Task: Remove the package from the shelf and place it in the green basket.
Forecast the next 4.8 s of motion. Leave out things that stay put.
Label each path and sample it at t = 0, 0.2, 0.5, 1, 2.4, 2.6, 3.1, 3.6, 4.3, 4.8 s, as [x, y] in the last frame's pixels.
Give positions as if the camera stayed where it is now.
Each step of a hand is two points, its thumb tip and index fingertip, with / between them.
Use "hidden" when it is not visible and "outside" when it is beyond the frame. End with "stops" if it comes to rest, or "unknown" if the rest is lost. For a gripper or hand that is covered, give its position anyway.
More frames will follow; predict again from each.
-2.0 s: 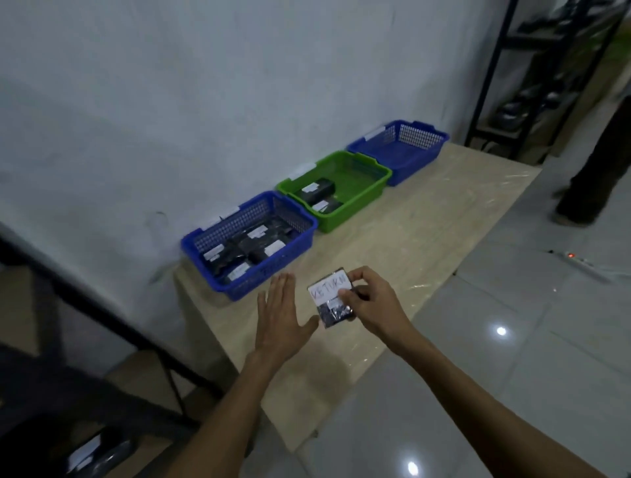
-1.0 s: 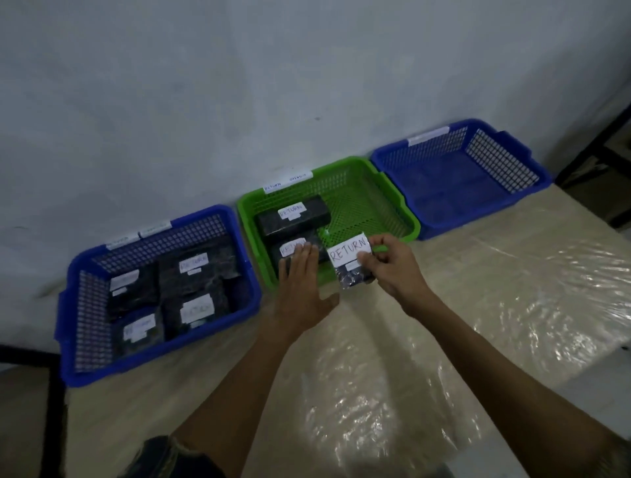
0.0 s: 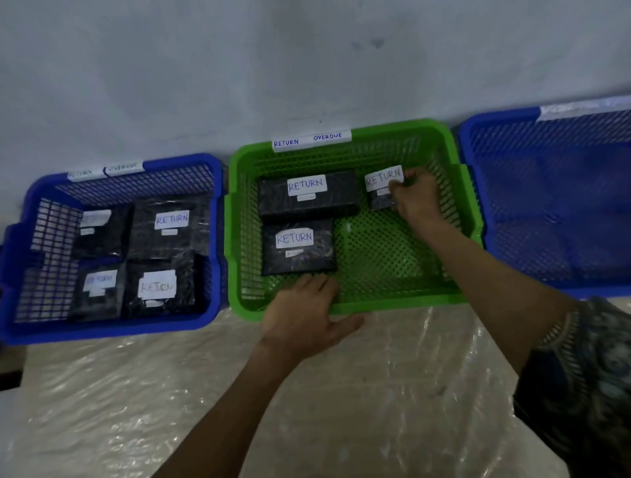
small flat black package with RETURN label: [385, 187] [385, 182] [384, 187] [381, 186] [370, 203] stops
left hand: [364, 312]/[330, 297] [364, 312]/[330, 297] [367, 313]/[330, 299] [366, 314]/[331, 299] outside outside outside unknown
right hand: [393, 184]/[395, 180] [388, 179]/[399, 177] [377, 196]/[381, 186] [372, 193]/[378, 182] outside/[189, 477] outside outside outside outside outside

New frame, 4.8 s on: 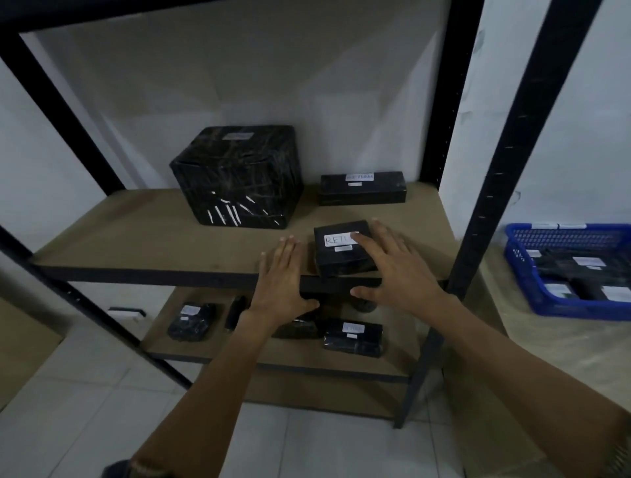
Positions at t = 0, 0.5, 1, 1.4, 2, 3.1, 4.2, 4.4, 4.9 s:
square black box with RETURN label: [344, 247] [342, 247] [349, 262] [364, 285] [546, 450] outside outside outside outside
left hand: [318, 298]/[297, 237] [317, 292]/[300, 237] [316, 293]/[300, 238] [328, 311]/[313, 258] [452, 444]/[425, 364] outside outside outside outside
right hand: [351, 290]/[354, 228] [347, 281]/[343, 235] [366, 294]/[355, 255] [384, 325]/[370, 283] outside/[568, 448] outside outside outside outside

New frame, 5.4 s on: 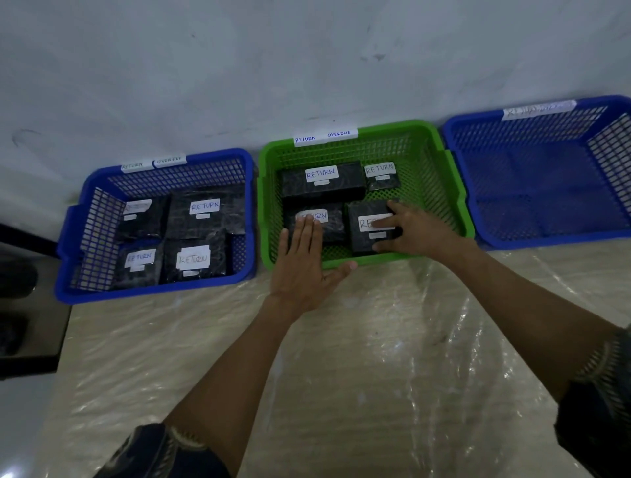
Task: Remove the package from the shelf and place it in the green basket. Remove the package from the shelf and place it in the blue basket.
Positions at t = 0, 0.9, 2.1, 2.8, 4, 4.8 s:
left hand: [353, 262]/[315, 217] [352, 262]/[315, 217] [295, 356]/[240, 276] outside outside outside
right hand: [373, 248]/[372, 220] [375, 245]/[371, 225] [330, 332]/[340, 277] outside outside outside

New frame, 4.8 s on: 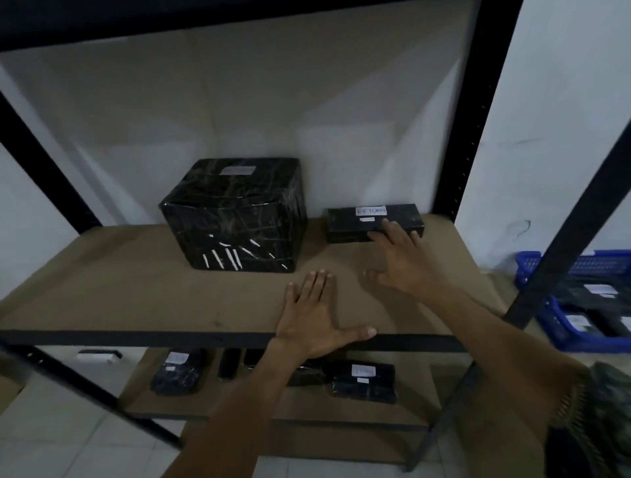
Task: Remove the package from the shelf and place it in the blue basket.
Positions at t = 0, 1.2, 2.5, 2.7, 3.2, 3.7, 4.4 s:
long black box with RETURN label: [374, 222] [374, 222] [373, 233] [377, 246] [388, 293] [562, 445] outside
left hand: [371, 329]/[328, 270] [373, 330]/[329, 271] [373, 331]/[328, 271] [374, 331]/[323, 272] [356, 341]/[317, 296] [448, 455]/[419, 377] outside
right hand: [365, 270]/[372, 228] [355, 251]/[365, 214] [359, 255]/[360, 222] [360, 266]/[362, 235] [374, 319]/[378, 279] outside/[548, 412] outside

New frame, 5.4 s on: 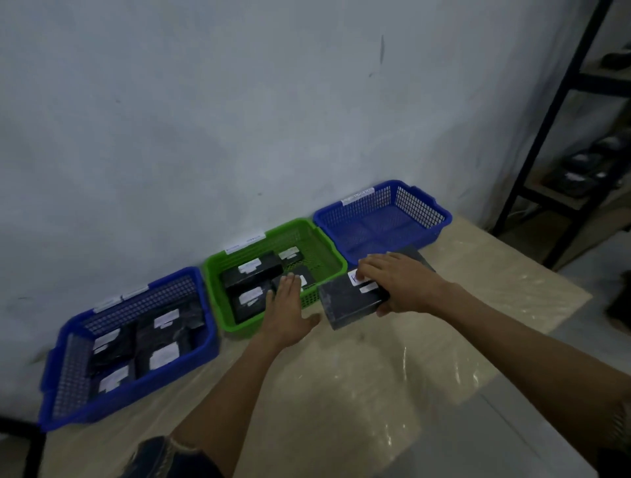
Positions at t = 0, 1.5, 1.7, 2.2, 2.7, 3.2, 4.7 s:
long black box with RETURN label: [376, 287] [355, 226] [354, 225] [355, 223] [355, 223] [355, 223] hidden
left hand: [320, 311]/[296, 272] [380, 255]/[330, 229] [380, 255]/[331, 230] [378, 251]/[330, 225] [367, 284]/[332, 261] [312, 455]/[252, 427] unknown
right hand: [375, 312]/[358, 274] [365, 243]/[353, 230] [366, 243]/[354, 229] [361, 239]/[350, 218] [384, 258]/[375, 235] [353, 392]/[330, 350] outside

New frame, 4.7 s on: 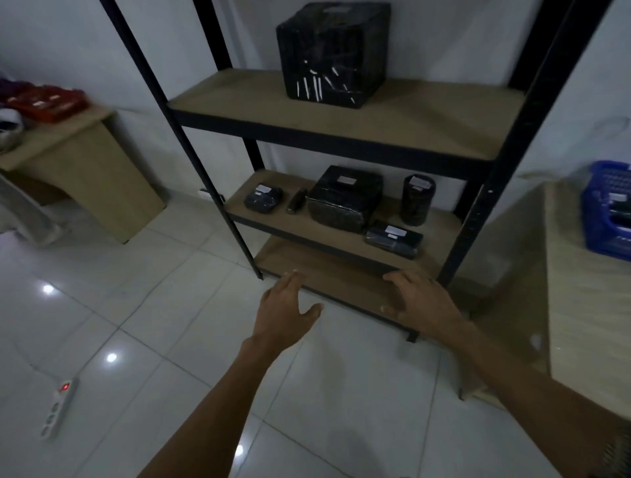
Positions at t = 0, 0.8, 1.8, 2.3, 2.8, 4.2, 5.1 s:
slim black wrapped package with RETURN label: [297, 201] [297, 201] [295, 200] [294, 202] [296, 209] [289, 234] [453, 328]
left hand: [321, 302]/[301, 269] [263, 228]/[260, 216] [291, 207]/[289, 213] [299, 210]/[295, 205] [287, 207]/[297, 187] [269, 239]/[275, 222] [418, 341]/[429, 309]
right hand: [379, 305]/[383, 274] [285, 239]/[292, 224] [286, 265]/[299, 238] [285, 266]/[299, 236] [285, 265]/[299, 237] [290, 287]/[314, 256] [495, 433]/[582, 401]

